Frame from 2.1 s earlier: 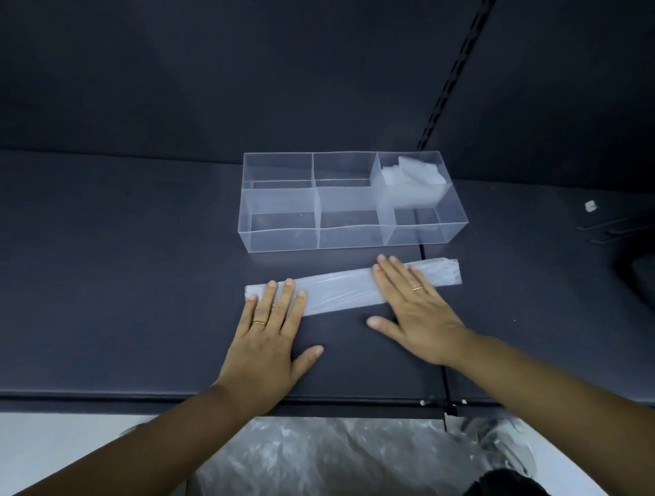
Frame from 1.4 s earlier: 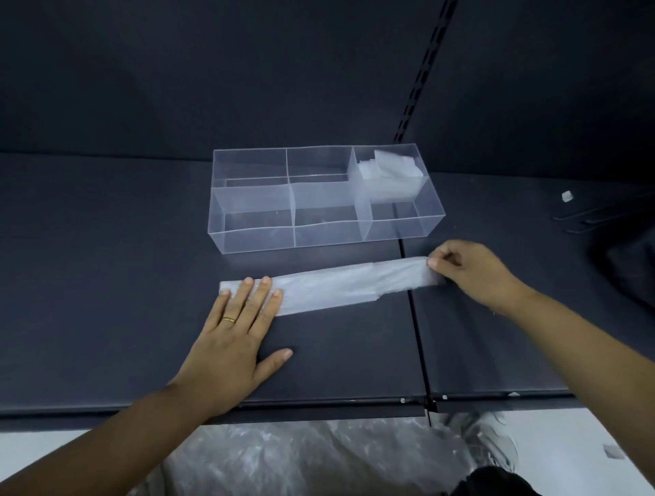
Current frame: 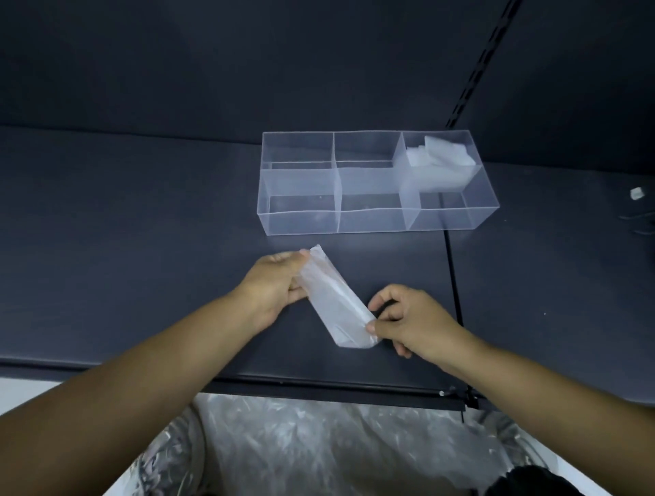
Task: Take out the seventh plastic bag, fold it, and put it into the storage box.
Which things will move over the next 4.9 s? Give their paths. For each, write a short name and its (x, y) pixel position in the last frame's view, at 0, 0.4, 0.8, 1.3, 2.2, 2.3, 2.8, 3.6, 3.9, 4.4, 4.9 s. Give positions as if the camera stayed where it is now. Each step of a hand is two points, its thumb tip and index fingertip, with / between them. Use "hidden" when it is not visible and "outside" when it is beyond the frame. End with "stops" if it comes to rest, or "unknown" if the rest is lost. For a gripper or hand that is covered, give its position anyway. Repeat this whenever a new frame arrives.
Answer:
translucent plastic bag: (337, 300) (333, 295) (332, 301) (336, 295) (343, 291) (344, 291) (346, 292) (386, 232) (448, 130) (375, 159) (357, 159)
left hand: (308, 253)/(318, 254) (363, 344)/(363, 345) (333, 341)/(340, 340) (354, 343)/(357, 313) (330, 269)/(328, 263) (323, 266)/(314, 242) (352, 313)/(336, 259) (375, 226)/(375, 224) (351, 218)/(347, 191) (339, 281)/(327, 227) (329, 290)/(320, 231)
right hand: (367, 326)/(372, 313) (368, 324)/(376, 319) (368, 326)/(376, 320) (373, 316)/(379, 317) (364, 296)/(363, 295) (364, 297)/(363, 295) (350, 301)/(359, 305) (397, 244)/(394, 244) (458, 130)/(464, 134) (388, 154)/(405, 135) (368, 157)/(382, 157)

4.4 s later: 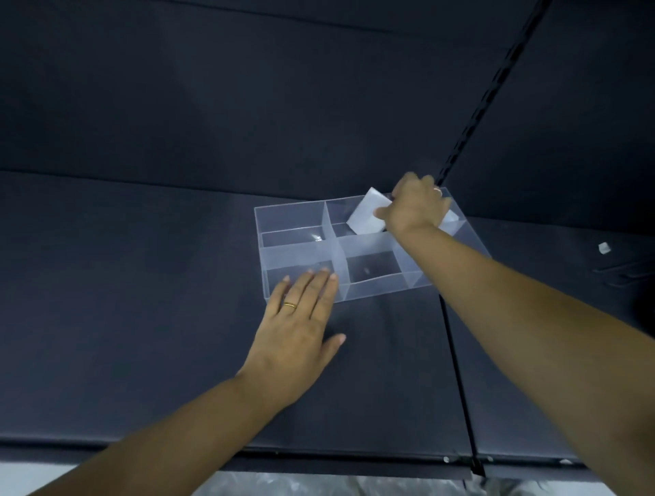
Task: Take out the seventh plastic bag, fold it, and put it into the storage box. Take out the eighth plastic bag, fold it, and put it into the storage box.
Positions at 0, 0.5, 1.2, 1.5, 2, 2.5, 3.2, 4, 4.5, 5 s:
translucent plastic bag: (368, 213) (352, 213) (361, 230) (369, 225) stops
translucent plastic bag: hidden hidden hidden hidden outside (384, 402) (385, 434) (401, 380) (371, 441) (311, 415)
left hand: (338, 337)/(326, 281) (328, 346)/(319, 285) (325, 350)/(320, 287) (332, 333)/(321, 277) (330, 440)/(319, 375) (375, 404)/(370, 366) (347, 366)/(351, 388) (322, 334)/(317, 347) (393, 323)/(394, 336) (254, 317)/(257, 336)
right hand: (382, 209)/(397, 192) (363, 212)/(376, 212) (382, 207)/(382, 218) (375, 382)/(374, 386) outside (417, 336)/(400, 384) (403, 391)/(379, 368) (477, 280)/(481, 300) (386, 333)/(382, 323) (456, 324)/(442, 332)

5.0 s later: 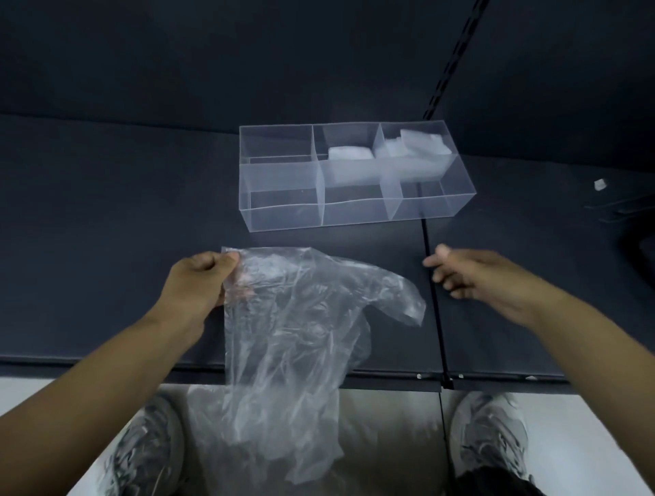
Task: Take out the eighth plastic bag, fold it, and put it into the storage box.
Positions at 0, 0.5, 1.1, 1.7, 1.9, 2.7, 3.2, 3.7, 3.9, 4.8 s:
translucent plastic bag: (297, 343) (312, 314) (315, 281) (314, 279) (313, 279) (336, 281) (335, 288) (321, 295) (334, 294) (318, 283)
left hand: (236, 252)/(241, 269) (258, 213)/(264, 231) (245, 211)/(248, 224) (287, 330)/(265, 283) (284, 334)/(264, 289) (287, 343)/(271, 296) (288, 352)/(262, 291) (296, 285)/(284, 241) (288, 289)/(273, 241) (245, 319)/(245, 321)
right hand: (434, 253)/(422, 264) (425, 269)/(433, 273) (459, 229)/(466, 220) (342, 361)/(351, 383) (344, 363)/(349, 384) (495, 307)/(493, 323) (485, 306)/(496, 298) (318, 269)/(327, 229) (396, 261)/(411, 227) (416, 339)/(409, 339)

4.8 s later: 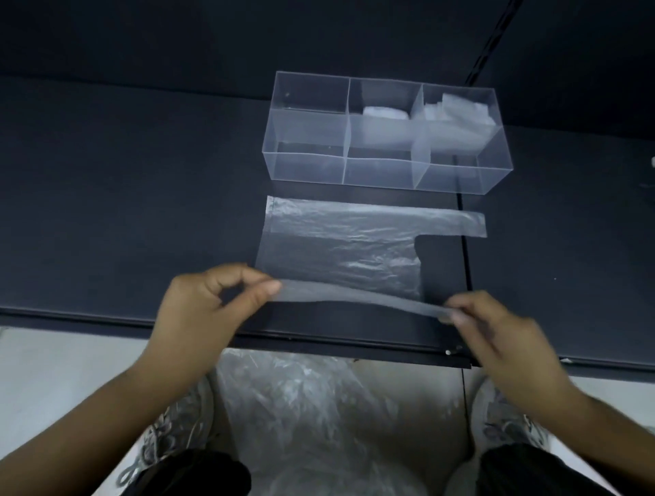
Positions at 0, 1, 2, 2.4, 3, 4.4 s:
translucent plastic bag: (348, 256) (355, 245) (354, 250) (352, 246) (351, 246) (355, 242)
left hand: (281, 285)/(280, 288) (319, 254)/(304, 211) (315, 284)/(290, 222) (322, 290)/(312, 242) (299, 278)/(306, 266) (318, 284)/(298, 243)
right hand: (450, 314)/(441, 315) (467, 213)/(473, 230) (424, 259)/(431, 233) (393, 279)/(395, 284) (385, 268)/(382, 269) (334, 284)/(338, 228)

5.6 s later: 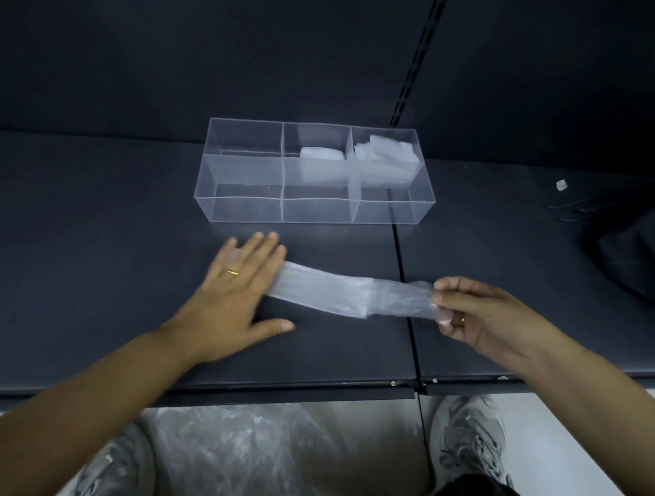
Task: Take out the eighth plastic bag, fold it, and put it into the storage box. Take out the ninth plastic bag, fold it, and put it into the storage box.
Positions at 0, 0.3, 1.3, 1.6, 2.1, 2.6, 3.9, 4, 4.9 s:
translucent plastic bag: (338, 294) (307, 304) (291, 290) (293, 303) (276, 294) (276, 299) (323, 170) (319, 171) (319, 173)
left hand: (295, 319)/(283, 245) (398, 325)/(391, 270) (331, 340)/(323, 284) (305, 322)/(313, 302) (269, 292)/(268, 281) (253, 300)/(267, 273) (264, 280)/(255, 228) (263, 282)/(252, 229) (251, 344)/(240, 297)
right hand: (430, 300)/(433, 288) (381, 315)/(359, 289) (333, 323)/(334, 312) (329, 297)/(324, 296) (290, 296)/(297, 286) (294, 295)/(295, 298) (351, 148)/(350, 149) (337, 147)/(342, 148) outside

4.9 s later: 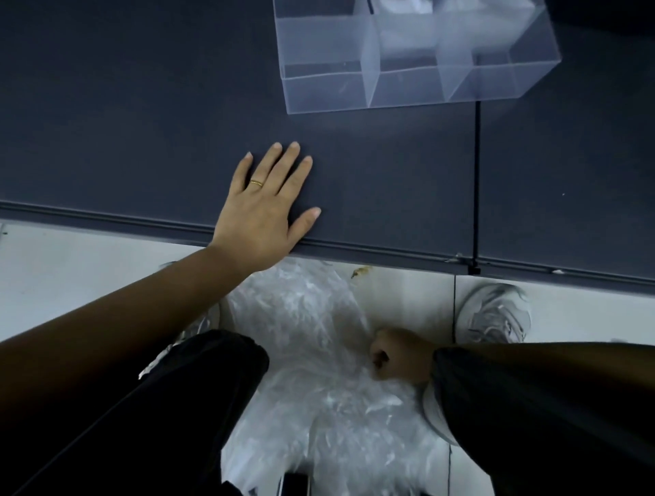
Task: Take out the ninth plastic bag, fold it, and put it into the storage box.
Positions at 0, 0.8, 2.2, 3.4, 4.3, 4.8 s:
translucent plastic bag: (358, 414) (392, 178) (439, 203) (373, 160) (361, 175) (356, 153)
left hand: (315, 204)/(304, 159) (328, 136)/(317, 174) (321, 140)/(322, 170) (312, 90)/(337, 121) (306, 88)/(307, 96) (252, 125)/(252, 154)
right hand: (376, 369)/(386, 365) (459, 113)/(453, 155) (511, 103)/(481, 112) (455, 127)/(449, 116) (494, 132)/(503, 117) (451, 157)/(425, 160)

